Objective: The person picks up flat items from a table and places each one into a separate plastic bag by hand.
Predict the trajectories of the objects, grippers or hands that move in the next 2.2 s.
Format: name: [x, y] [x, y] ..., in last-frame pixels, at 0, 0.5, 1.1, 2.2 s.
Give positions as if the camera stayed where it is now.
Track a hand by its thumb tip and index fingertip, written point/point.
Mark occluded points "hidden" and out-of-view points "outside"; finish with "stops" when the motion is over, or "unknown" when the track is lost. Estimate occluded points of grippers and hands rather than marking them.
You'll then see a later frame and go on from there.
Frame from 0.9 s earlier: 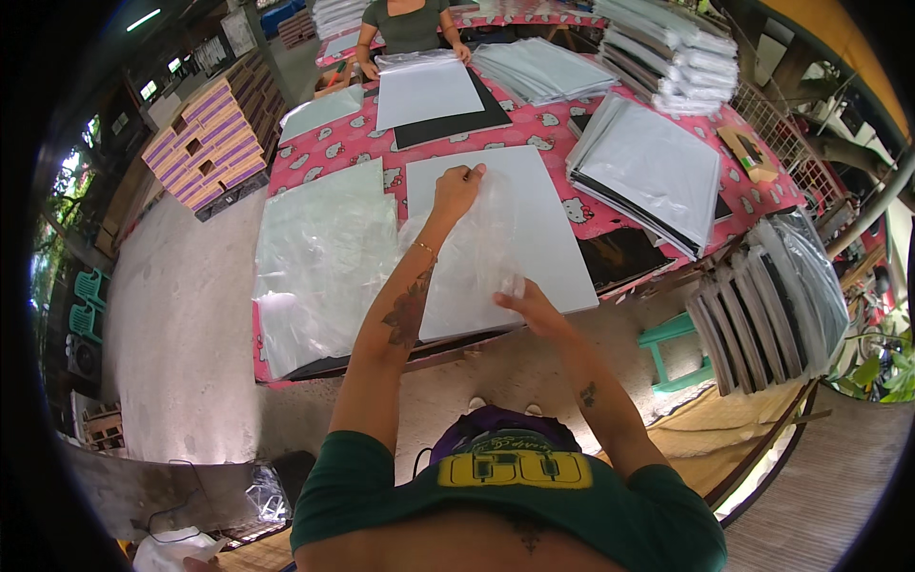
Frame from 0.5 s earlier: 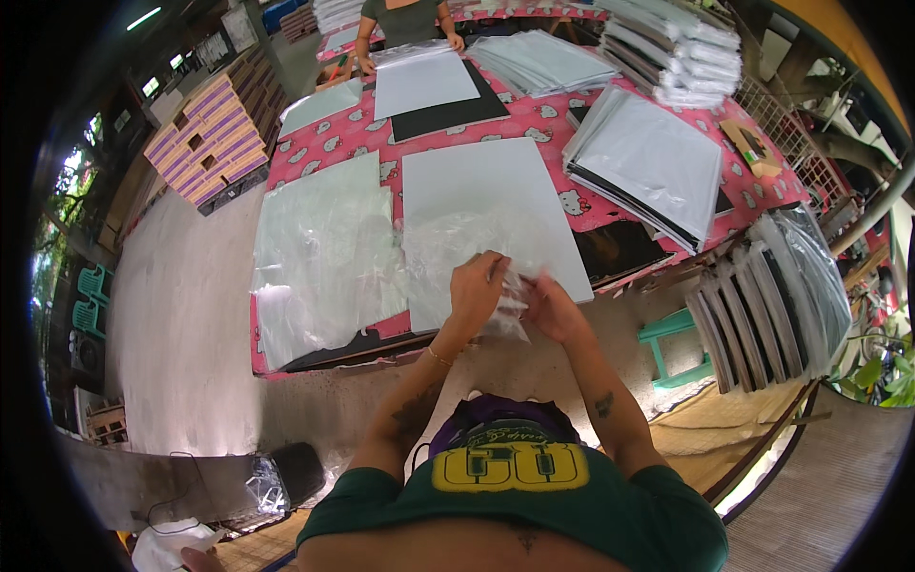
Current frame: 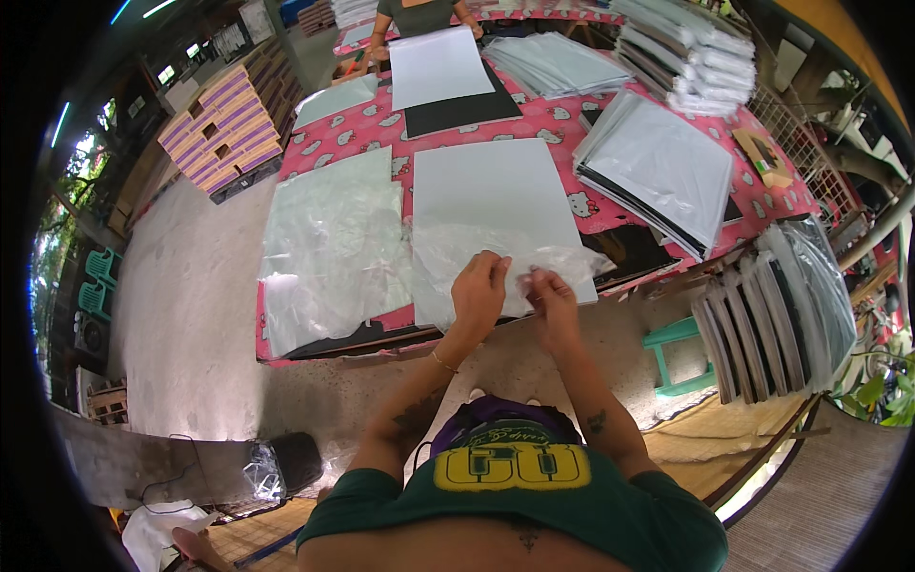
clear plastic bag: [509, 269] [494, 281] [544, 176] [536, 329]
left hand: [505, 259]/[498, 267] [410, 311]/[422, 300] [403, 253]/[399, 250] [409, 329]/[420, 327]
right hand: [543, 273]/[538, 270] [577, 253]/[576, 236] [647, 271]/[647, 253] [636, 294]/[614, 292]

